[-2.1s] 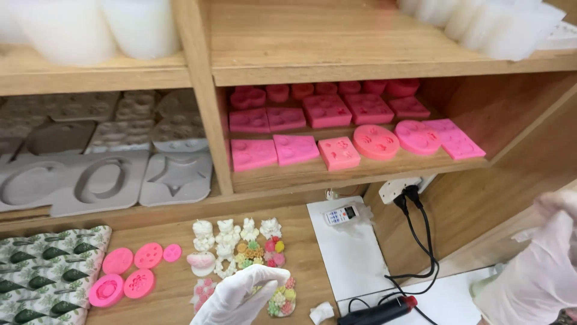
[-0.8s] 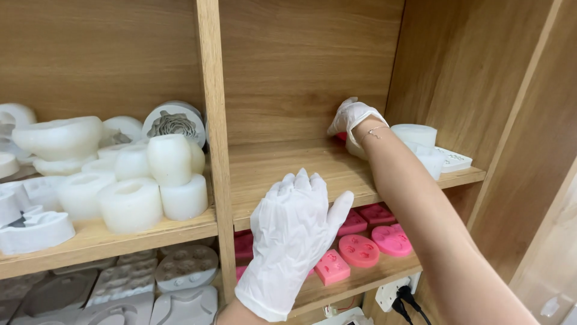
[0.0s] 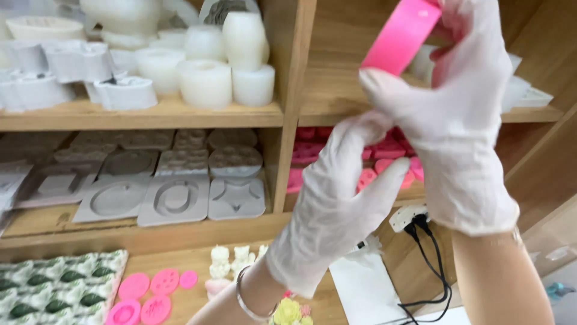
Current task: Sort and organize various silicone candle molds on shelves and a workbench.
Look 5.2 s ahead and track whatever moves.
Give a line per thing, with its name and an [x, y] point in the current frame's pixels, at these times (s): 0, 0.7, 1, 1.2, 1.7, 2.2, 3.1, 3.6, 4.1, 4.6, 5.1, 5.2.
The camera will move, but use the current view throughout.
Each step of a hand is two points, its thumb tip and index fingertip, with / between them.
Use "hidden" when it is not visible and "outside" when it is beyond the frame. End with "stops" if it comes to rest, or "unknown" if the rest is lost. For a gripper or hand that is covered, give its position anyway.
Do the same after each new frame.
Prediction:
round pink silicone flower mold: [400, 37] outside outside outside outside outside outside [412, 324] outside outside outside outside
left hand: [400, 168]/[382, 132] outside/[238, 312] outside outside outside outside outside [393, 307]/outside outside outside outside outside
right hand: [364, 69]/[419, 1] outside/[240, 308] outside outside outside outside outside outside outside/[336, 319] outside outside/[175, 317] outside/[179, 321]

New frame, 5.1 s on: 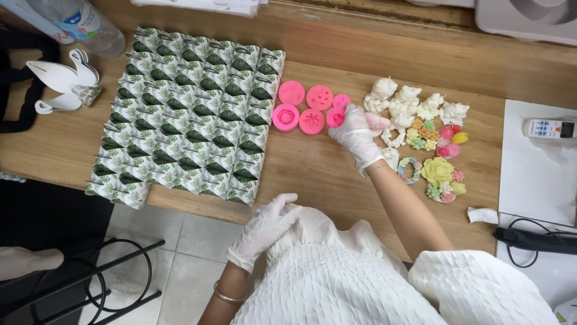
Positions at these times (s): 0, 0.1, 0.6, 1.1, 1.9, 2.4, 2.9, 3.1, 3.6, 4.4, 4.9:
translucent white scalloped silicone mold: hidden hidden hidden hidden hidden hidden hidden hidden hidden outside [501, 247]
left hand: [297, 209]/[293, 193] [293, 210]/[289, 194] [277, 200]/[273, 185] [302, 193]/[301, 177] unknown
right hand: [330, 129]/[347, 107] [328, 129]/[345, 112] [322, 131]/[342, 116] [344, 150]/[368, 123] unknown

